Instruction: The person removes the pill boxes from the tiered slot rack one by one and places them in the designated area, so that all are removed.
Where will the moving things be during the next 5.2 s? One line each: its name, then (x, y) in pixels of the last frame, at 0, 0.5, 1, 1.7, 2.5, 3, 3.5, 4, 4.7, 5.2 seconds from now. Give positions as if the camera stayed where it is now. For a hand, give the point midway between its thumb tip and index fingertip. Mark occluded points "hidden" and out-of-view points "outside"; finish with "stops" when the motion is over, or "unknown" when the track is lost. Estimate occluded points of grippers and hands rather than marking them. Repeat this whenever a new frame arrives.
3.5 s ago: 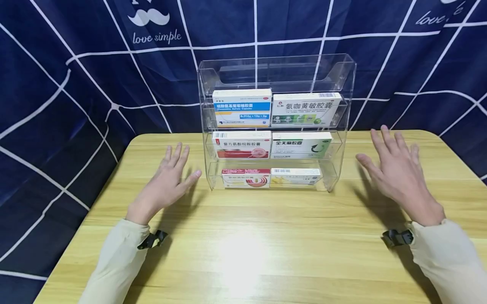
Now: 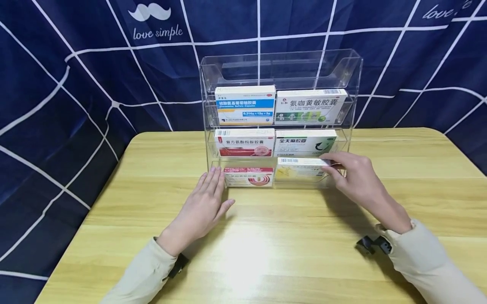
yellow and white pill box: (302, 169) (308, 158) (303, 172) (302, 204) (298, 208) (300, 208) (299, 208) (299, 203) stops
right hand: (330, 163) (339, 158) (334, 166) (328, 192) (323, 201) (313, 207) (311, 220) (310, 216) (311, 211) (297, 191)

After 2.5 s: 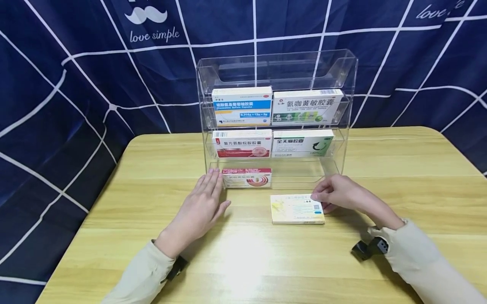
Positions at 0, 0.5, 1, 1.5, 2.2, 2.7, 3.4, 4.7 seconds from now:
right hand: (321, 201) (311, 207) (310, 220) (309, 216) (309, 211) (295, 192) (275, 174) (281, 168)

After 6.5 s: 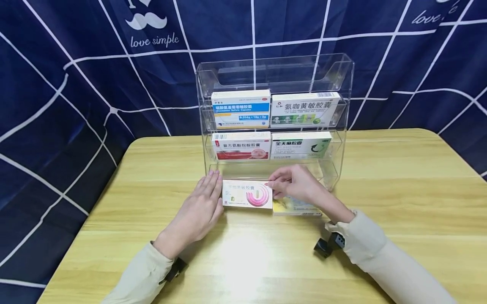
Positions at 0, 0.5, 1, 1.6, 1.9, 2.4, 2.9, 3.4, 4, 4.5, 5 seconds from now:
right hand: (277, 185) (276, 191) (275, 187) (251, 213) (249, 214) (254, 214) (255, 215) (256, 215) (279, 171) (346, 129) (335, 136)

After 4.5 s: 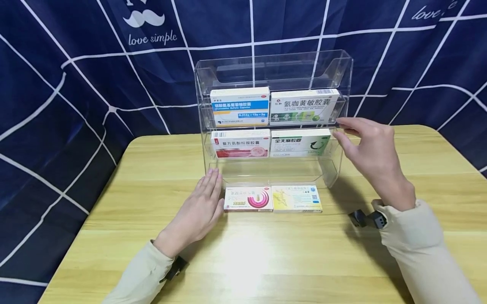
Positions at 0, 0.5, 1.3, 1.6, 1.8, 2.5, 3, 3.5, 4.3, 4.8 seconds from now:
green and white pill box with circular arrow: (300, 143) (300, 143) (299, 143) (299, 143) (300, 143) (302, 140) (307, 125) (317, 144) (315, 209) (310, 232)
right hand: (345, 126) (335, 133) (335, 132) (334, 134) (334, 135) (338, 132) (349, 122) (358, 133) (349, 193) (341, 216)

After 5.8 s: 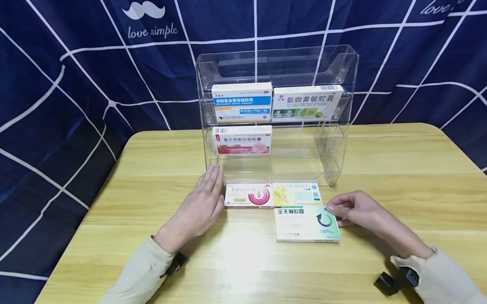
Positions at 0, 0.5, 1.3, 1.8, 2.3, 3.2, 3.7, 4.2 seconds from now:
red and white pill box: (243, 139) (243, 139) (243, 139) (243, 139) (242, 140) (240, 139) (246, 130) (253, 129)
right hand: (337, 212) (337, 212) (320, 169) (291, 144) (279, 137) (275, 133) (282, 127) (290, 127)

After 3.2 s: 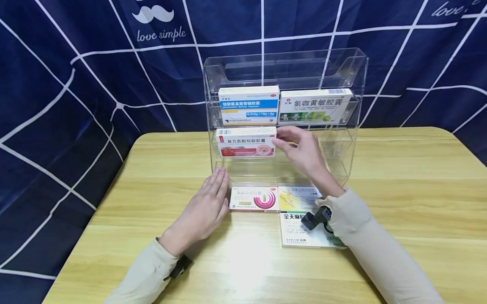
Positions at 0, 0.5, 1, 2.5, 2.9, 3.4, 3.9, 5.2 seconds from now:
red and white pill box: (247, 142) (253, 133) (260, 131) (277, 136) (278, 143) (277, 149) (277, 156) (276, 166)
right hand: (281, 136) (289, 130) (297, 130) (315, 136) (315, 143) (315, 149) (315, 158) (314, 166)

